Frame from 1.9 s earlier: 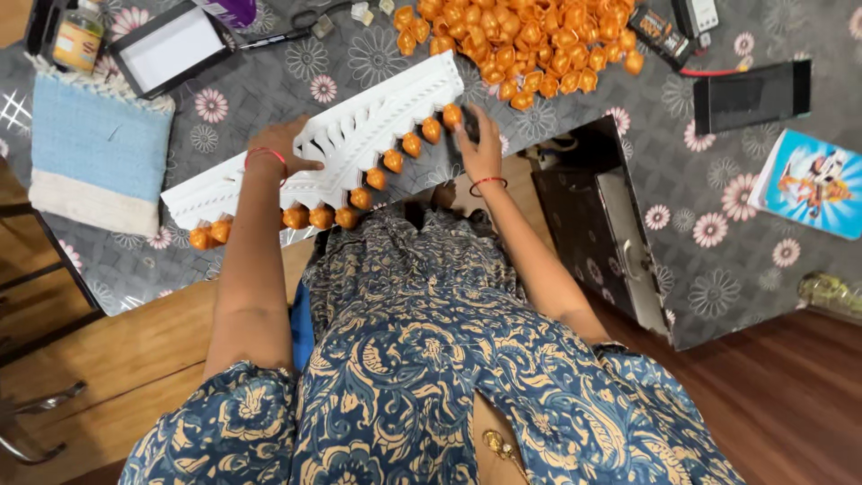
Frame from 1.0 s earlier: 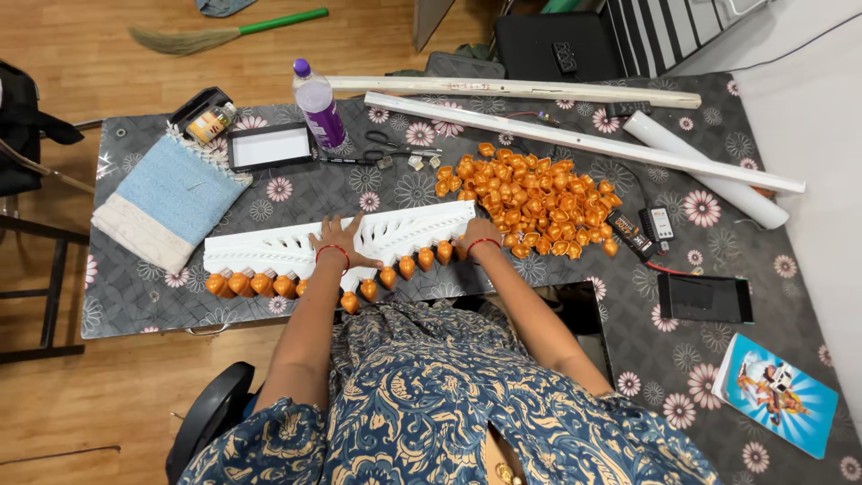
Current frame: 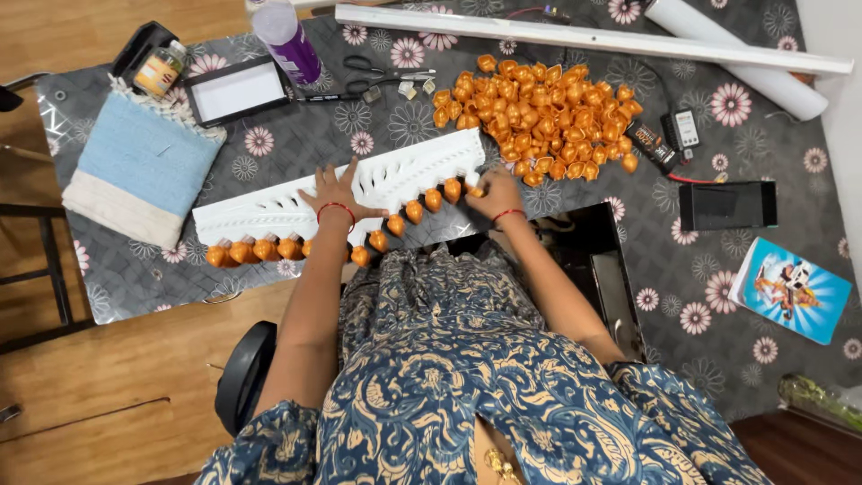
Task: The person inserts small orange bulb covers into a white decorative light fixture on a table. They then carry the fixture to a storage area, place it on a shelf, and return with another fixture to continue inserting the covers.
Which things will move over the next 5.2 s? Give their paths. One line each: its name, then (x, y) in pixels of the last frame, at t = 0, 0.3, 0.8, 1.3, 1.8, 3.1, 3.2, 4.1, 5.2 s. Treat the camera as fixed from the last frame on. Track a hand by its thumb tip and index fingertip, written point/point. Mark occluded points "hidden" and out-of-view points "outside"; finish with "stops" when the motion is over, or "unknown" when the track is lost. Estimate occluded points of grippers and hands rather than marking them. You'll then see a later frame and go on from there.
orange bulb cover: (474, 191) (523, 165) hidden hidden hidden hidden hidden hidden hidden
orange bulb cover: (453, 191) (453, 191) (454, 186) (453, 193) (491, 198) hidden hidden hidden hidden
left hand: (388, 219)/(355, 157) (391, 222)/(357, 160) (392, 221)/(358, 158) (382, 229)/(362, 157) (384, 228)/(362, 154) (387, 228)/(365, 153) (388, 228)/(364, 153) (385, 229)/(362, 154) (327, 249)/(324, 198)
right hand: (461, 191)/(477, 183) (492, 151)/(512, 152) (441, 185)/(458, 176) (467, 176)/(466, 179) (474, 191)/(494, 191) (431, 186)/(449, 184) (425, 193)/(449, 185) (432, 216)/(435, 206) (436, 197)/(440, 181)

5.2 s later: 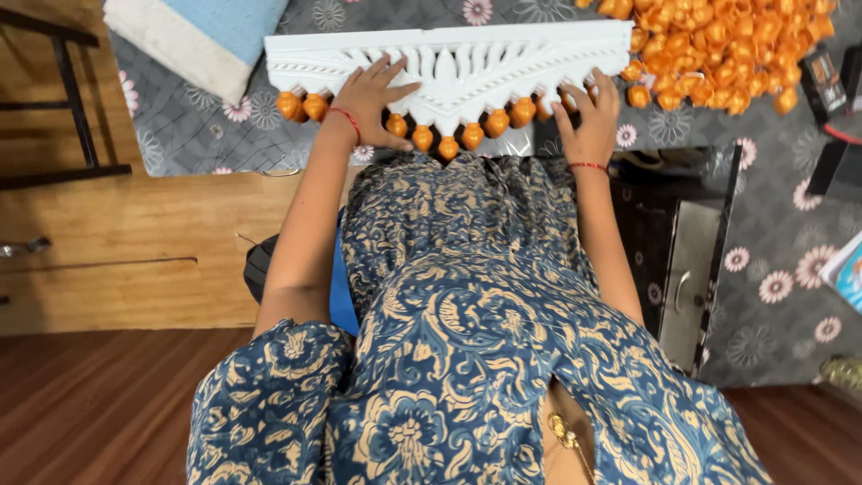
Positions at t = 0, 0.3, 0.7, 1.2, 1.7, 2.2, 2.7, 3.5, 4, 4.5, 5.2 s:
orange bulb cover: (290, 105) (290, 101) (291, 111) (292, 125) (292, 139) hidden hidden hidden hidden hidden hidden
orange bulb cover: hidden hidden hidden hidden hidden hidden hidden hidden (503, 92) (630, 14) hidden
left hand: (405, 137)/(413, 72) (307, 81)/(275, 90) (302, 88)/(273, 90) (284, 87)/(271, 87) (288, 100)/(280, 103) (317, 90)/(300, 92) (323, 96)/(304, 92) (374, 109)/(365, 108) (506, 83)/(495, 39) (356, 137)/(332, 113) (345, 86)/(343, 89)
right hand: (551, 98)/(562, 78) (548, 95)/(559, 81) (472, 116)/(482, 67) (470, 122)/(460, 68) (470, 122)/(460, 65) (473, 124)/(463, 69) (476, 124)/(464, 71) (467, 109)/(467, 59) (514, 43)/(474, 45) outside (535, 31)/outside

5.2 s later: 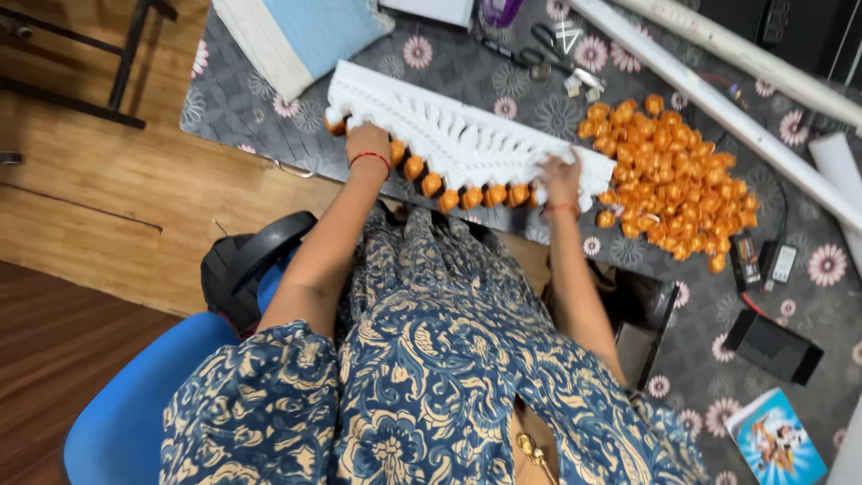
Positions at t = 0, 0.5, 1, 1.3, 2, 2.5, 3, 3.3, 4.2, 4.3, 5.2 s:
orange bulb cover: hidden hidden hidden hidden (342, 166) (347, 179) (450, 179) (551, 163) hidden hidden hidden
left hand: (382, 124)/(379, 126) (379, 129)/(378, 129) (385, 117)/(386, 120) (390, 113)/(397, 115) (295, 166)/(267, 168) (352, 146)/(346, 151) (452, 197)/(460, 162) (430, 161)/(430, 142) (412, 164)/(401, 132) (418, 161)/(402, 140) (391, 141)/(392, 144)
right hand: (546, 143)/(574, 119) (507, 155)/(508, 132) (497, 158)/(499, 128) (483, 152)/(493, 126) (499, 168)/(502, 141) (516, 155)/(518, 138) (455, 142)/(429, 145) (551, 132)/(553, 120) (636, 205)/(661, 201) (644, 202)/(679, 200) (446, 168)/(456, 131)

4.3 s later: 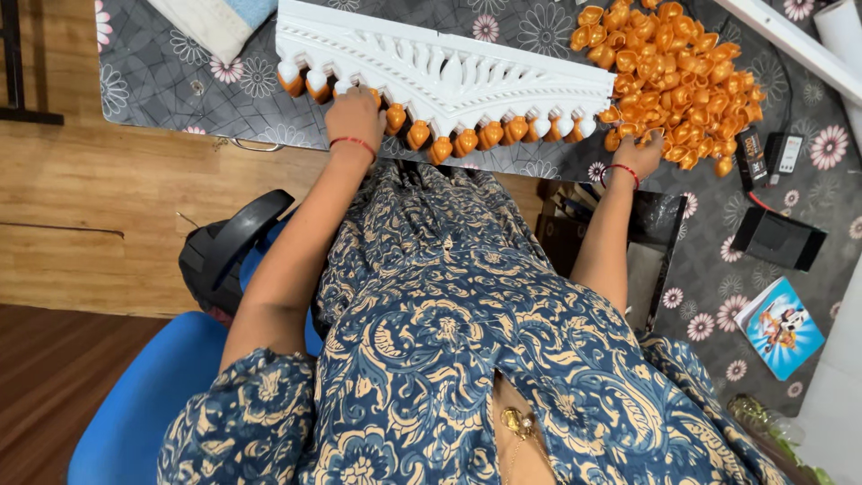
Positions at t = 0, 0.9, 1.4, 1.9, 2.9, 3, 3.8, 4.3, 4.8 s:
orange bulb cover: (373, 98) hidden hidden (459, 98) (484, 109) (482, 108) hidden hidden hidden
orange bulb cover: hidden hidden hidden (373, 130) hidden hidden (391, 137) (536, 91) (692, 57)
left hand: (389, 108)/(366, 86) (354, 89)/(356, 91) (348, 86)/(344, 85) (470, 97)/(429, 48) (359, 93)/(344, 70) (362, 94)/(348, 72) (399, 131)/(383, 112) (523, 106)/(525, 97) (393, 129)/(392, 140)
right hand: (639, 114)/(676, 104) (423, 111)/(426, 65) (411, 110)/(412, 66) (437, 44)/(403, 72) (440, 114)/(443, 113) (439, 115)/(444, 114) (439, 110)/(440, 114) (525, 51)/(508, 65) (674, 41)/(678, 22)

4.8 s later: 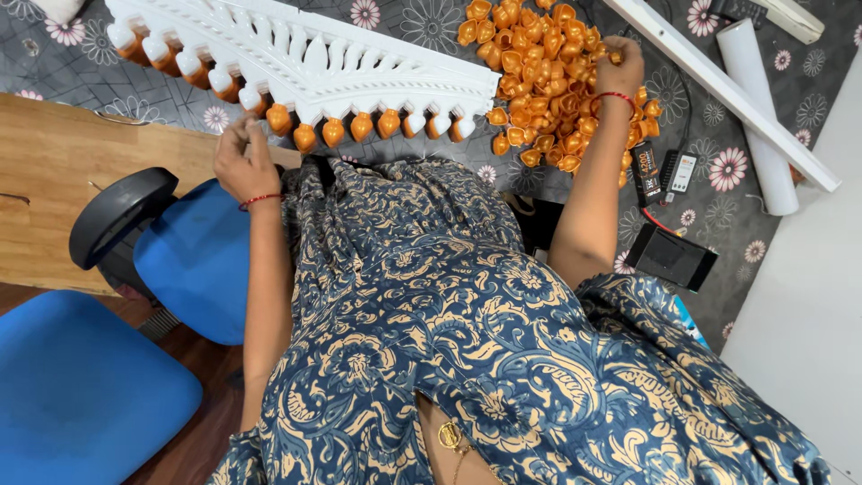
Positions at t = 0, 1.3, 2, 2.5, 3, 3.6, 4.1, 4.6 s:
white decorative light fixture: (312, 65) (320, 74) (313, 76) (322, 75) (317, 76) (294, 86) (273, 47) (273, 47)
orange bulb cover: (279, 119) hidden hidden (272, 114) hidden hidden (342, 102) hidden
left hand: (248, 108)/(252, 120) (249, 98)/(239, 83) (266, 99)/(265, 102) (288, 112)/(260, 105) (263, 97)/(246, 91) (264, 95)/(264, 99) (369, 108)/(331, 43) (319, 113)/(294, 81)
right hand: (601, 37)/(606, 15) (334, 103)/(333, 68) (338, 106)/(341, 66) (346, 100)/(349, 67) (335, 101)/(344, 68) (329, 100)/(347, 66) (348, 55)/(330, 71) (539, 33)/(546, 2)

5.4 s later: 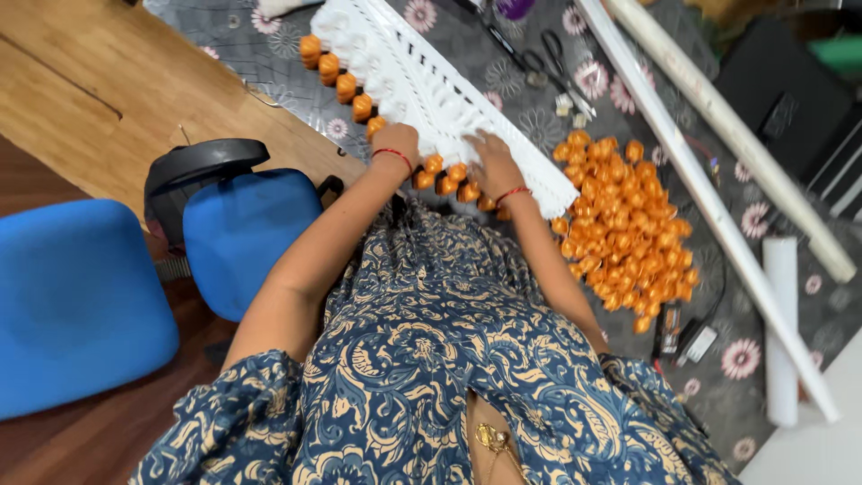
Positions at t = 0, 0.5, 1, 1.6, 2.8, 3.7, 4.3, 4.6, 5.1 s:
left hand: (418, 142)/(412, 138) (415, 140)/(418, 144) (431, 149)/(429, 152) (488, 141)/(499, 124) (342, 267)/(341, 273) (353, 346)/(354, 350) (362, 337)/(359, 339) (315, 268)/(317, 285) (326, 324)/(342, 341)
right hand: (464, 160)/(454, 121) (450, 169)/(435, 129) (454, 156)/(440, 117) (488, 92)/(462, 100) (434, 142)/(429, 131) (467, 110)/(444, 96) (457, 101)/(458, 67) (446, 159)/(449, 143) (452, 97)/(458, 91)

